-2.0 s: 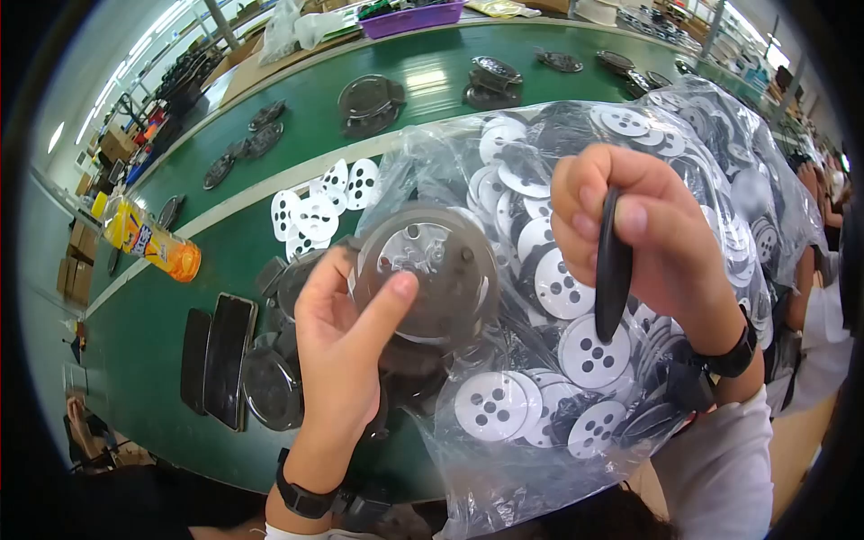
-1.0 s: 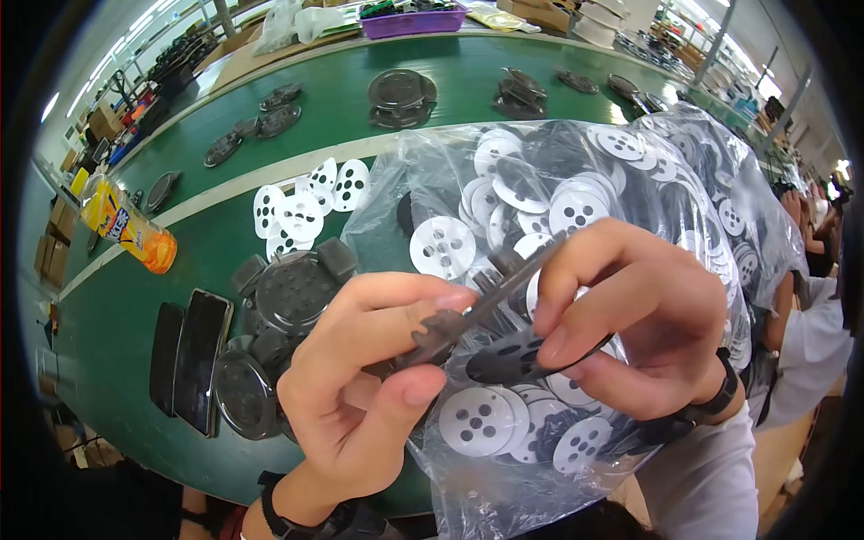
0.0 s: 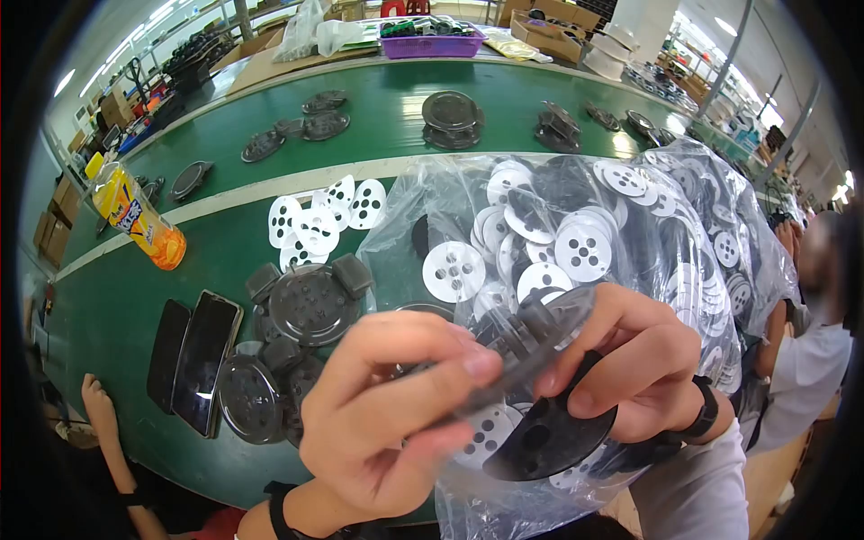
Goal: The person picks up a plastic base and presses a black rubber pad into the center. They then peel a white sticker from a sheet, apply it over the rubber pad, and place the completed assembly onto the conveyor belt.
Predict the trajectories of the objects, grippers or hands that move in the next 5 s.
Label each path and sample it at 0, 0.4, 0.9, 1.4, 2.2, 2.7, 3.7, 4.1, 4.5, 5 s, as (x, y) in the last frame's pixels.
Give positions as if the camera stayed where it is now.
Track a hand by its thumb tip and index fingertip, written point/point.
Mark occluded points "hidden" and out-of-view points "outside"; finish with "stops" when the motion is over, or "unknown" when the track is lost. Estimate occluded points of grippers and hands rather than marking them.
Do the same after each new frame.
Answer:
translucent gray plastic base: (520, 358) (547, 391) (547, 390) (544, 372) (564, 400) (580, 423) (506, 347) (499, 356) (497, 364) (482, 371)
black rubber pad: (553, 429) (617, 434) (614, 409) (553, 418) (572, 404) (585, 423) (528, 367) (517, 375) (509, 384) (497, 403)
left hand: (482, 425)/(479, 360) (504, 512)/(510, 422) (478, 517)/(494, 418) (474, 487)/(474, 395) (502, 446)/(474, 423) (522, 460)/(504, 427) (465, 371)/(470, 355) (452, 363)/(460, 361) (435, 366)/(451, 361) (432, 424)/(429, 404)
right hand: (567, 389)/(568, 406) (589, 375)/(594, 396) (583, 372)/(587, 368) (571, 386)/(594, 346) (594, 415)/(607, 431) (546, 450)/(578, 461) (552, 357)/(551, 306) (534, 359)/(545, 320) (530, 363)/(538, 325) (518, 394)/(534, 350)

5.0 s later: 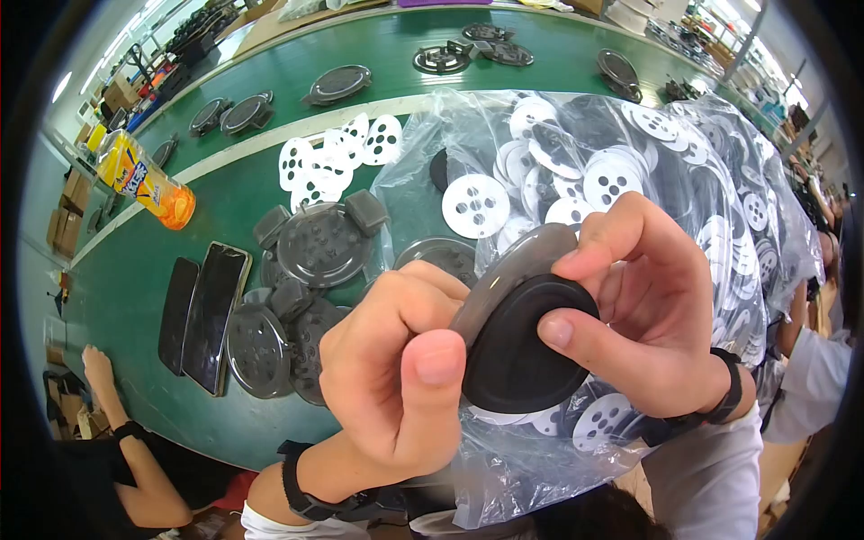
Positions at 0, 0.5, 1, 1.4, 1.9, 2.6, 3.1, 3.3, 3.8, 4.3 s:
translucent gray plastic base: (510, 300) (531, 292) (515, 300) (514, 299) (554, 276) (545, 253) (562, 243) (581, 231) (593, 282) (628, 411)
black rubber pad: (527, 344) (550, 328) (533, 321) (534, 321) (570, 297) (551, 273) (565, 258) (585, 236) (600, 302) (636, 416)
left hand: (445, 360)/(445, 343) (445, 322)/(443, 339) (427, 313)/(455, 325) (433, 310)/(450, 324) (526, 335)/(459, 342) (469, 282)/(425, 292) (491, 280)/(445, 272) (405, 231)/(451, 208) (513, 305)/(489, 235) (499, 389)/(532, 403)
right hand: (552, 334)/(572, 278) (565, 331)/(587, 274) (559, 317)/(565, 259) (554, 322)/(568, 266) (562, 313)/(610, 269) (536, 359)/(558, 173) (553, 302)/(541, 193) (569, 235)/(539, 185) (549, 294)/(541, 223) (630, 396)/(632, 412)

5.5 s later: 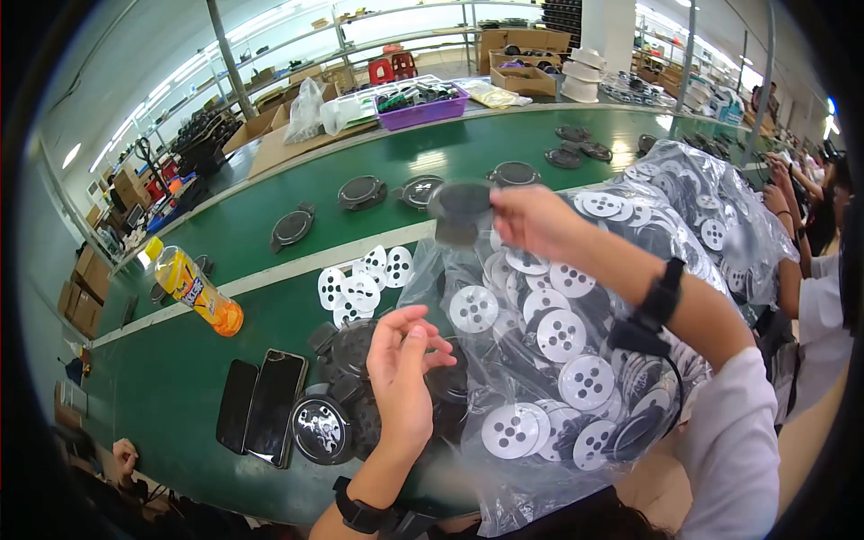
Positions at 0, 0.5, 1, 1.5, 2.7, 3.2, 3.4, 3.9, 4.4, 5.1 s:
translucent gray plastic base: (463, 208) (539, 159) stops
black rubber pad: (463, 204) (539, 158) stops
translucent gray plastic base: (448, 367) (448, 367) (448, 367) (423, 268) (390, 308) (511, 346) (488, 383) (478, 345) (486, 400) (463, 360)
black rubber pad: hidden hidden hidden hidden hidden (464, 365) (473, 369) (446, 351) (475, 357) (476, 355)
white sticker sheet with holes: hidden hidden hidden hidden hidden (464, 365) (475, 368) (446, 351) (475, 357) (480, 348)
left hand: (414, 327)/(423, 309) (432, 334)/(444, 336) (334, 328)/(354, 330) (340, 309)/(382, 305) (368, 313)/(368, 290) (460, 370)/(468, 324) (468, 371)/(484, 350) (461, 375)/(412, 312) (453, 404)/(480, 371) (497, 391)/(488, 385)
right hand: (495, 195)/(493, 205) (467, 188)/(468, 179) (437, 374)/(409, 339) (444, 289)/(455, 275) (468, 280)/(465, 269) (471, 343)/(468, 330) (474, 355)/(463, 346) (483, 372)/(470, 353) (499, 384)/(492, 372) (510, 397)/(510, 381)

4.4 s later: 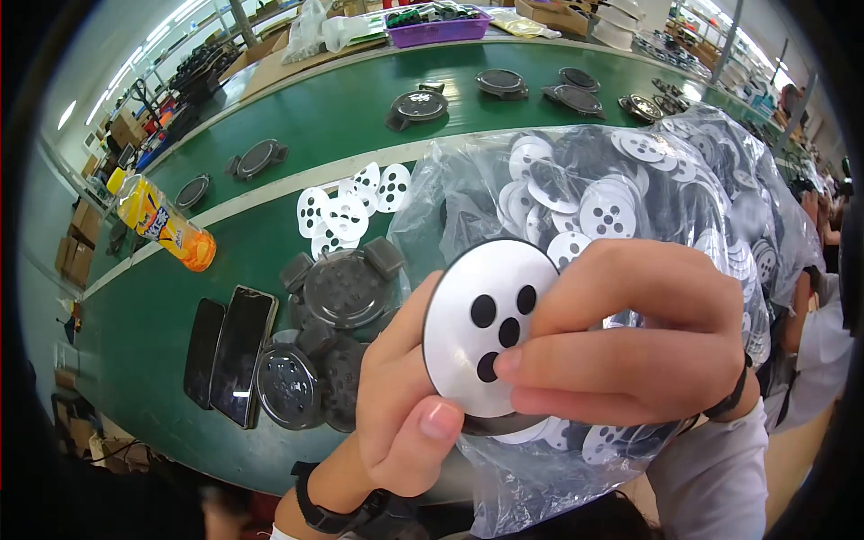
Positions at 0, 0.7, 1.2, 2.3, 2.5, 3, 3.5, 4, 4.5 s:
translucent gray plastic base: (506, 398) (475, 326) (476, 325) (467, 339) (510, 380) (514, 362) (484, 309) stops
black rubber pad: (497, 329) (496, 323) (498, 323) (489, 328) (495, 311) (504, 314) (484, 352) (499, 350) (499, 352)
white sticker sheet with holes: (497, 329) (502, 311) (503, 310) (494, 319) (495, 311) (507, 314) (488, 356) (504, 354) hidden
left hand: (455, 412)/(499, 348) (527, 390)/(507, 368) (525, 392)/(505, 372) (523, 395)/(509, 357) (492, 372)/(494, 323) (513, 363)/(508, 340) (479, 358)/(480, 318) (484, 365)/(498, 323) (479, 366)/(495, 327)
right hand: (528, 375)/(527, 363) (539, 391)/(545, 371) (541, 382)/(539, 367) (534, 387)/(534, 376) (541, 340)/(541, 335) (535, 324)/(547, 308) (539, 316)/(546, 302) (531, 324)/(539, 323) (546, 339)/(526, 336)

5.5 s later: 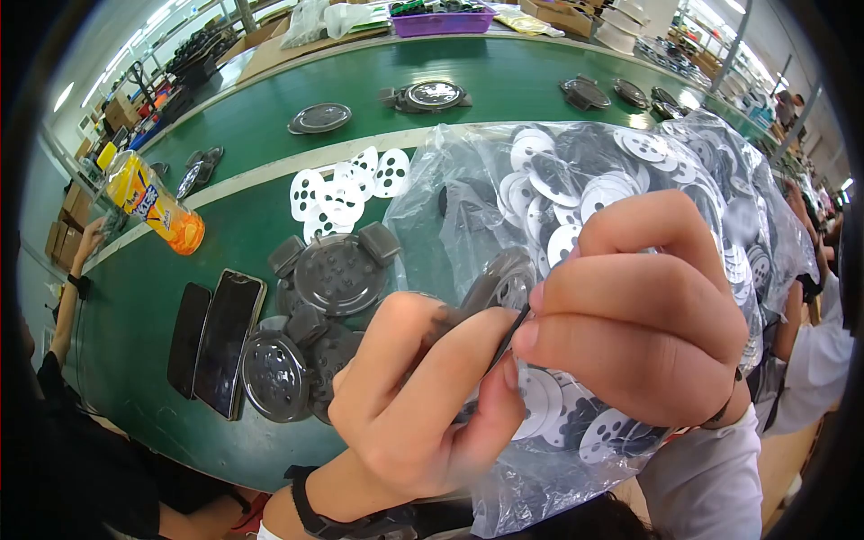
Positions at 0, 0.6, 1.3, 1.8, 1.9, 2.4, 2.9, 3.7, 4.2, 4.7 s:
translucent gray plastic base: (495, 290) (495, 290) (492, 290) (486, 286) (484, 284) (489, 290) (492, 292) (494, 401) (279, 220) (260, 224)
black rubber pad: (508, 337) (505, 342) (495, 340) (489, 336) (490, 334) (506, 323) (489, 340) (492, 344) (254, 182) (229, 186)
white sticker sheet with holes: hidden hidden (477, 375) (473, 371) (471, 371) (481, 359) (490, 348) (513, 390) (445, 155) (330, 189)
left hand: (486, 357)/(509, 314) (487, 354)/(504, 314) (489, 350)/(498, 314) (481, 341)/(493, 302) (485, 342)/(492, 306) (488, 343)/(499, 312) (489, 347)/(503, 312) (469, 300)/(481, 329) (203, 193)/(233, 198) (176, 208)/(208, 201)
right hand: (543, 334)/(538, 327) (550, 340)/(541, 339) (553, 329)/(527, 338) (544, 327)/(528, 319) (530, 322)/(527, 316) (520, 302)/(542, 290) (505, 331)/(535, 293) (539, 348)/(529, 329) (484, 138)/(477, 135) (373, 168)/(361, 141)

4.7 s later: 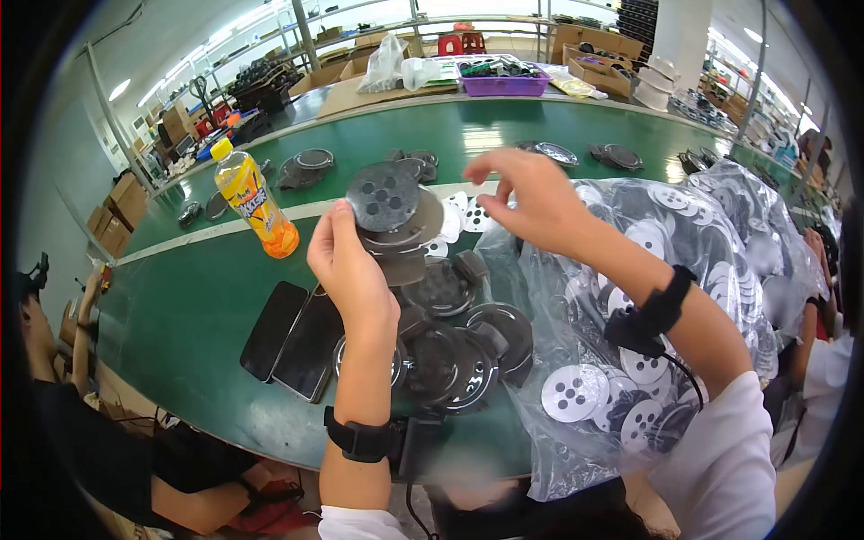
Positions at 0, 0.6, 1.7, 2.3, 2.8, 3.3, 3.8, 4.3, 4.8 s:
translucent gray plastic base: (405, 229) (550, 288) (631, 291) (584, 270) (565, 281) (562, 277) (553, 271) (568, 282) (567, 283)
black rubber pad: (383, 197) (586, 288) (641, 343) (642, 312) (596, 315) (588, 317) (573, 312) (621, 295) (598, 313)
left hand: (334, 203)/(361, 205) (528, 249)/(547, 260) (583, 332)/(551, 308) (562, 307)/(532, 289) (566, 309)/(545, 304) (570, 308)/(539, 306) (560, 299)/(541, 297) (564, 301)/(545, 283) (536, 288)/(531, 293)
right hand: (487, 203)/(480, 184) (618, 286)/(611, 278) (651, 337)/(646, 324) (655, 315)/(669, 274) (591, 327)/(589, 252) (589, 324)/(593, 283) (573, 350)/(593, 278) (628, 289)/(621, 245) (613, 322)/(622, 296)

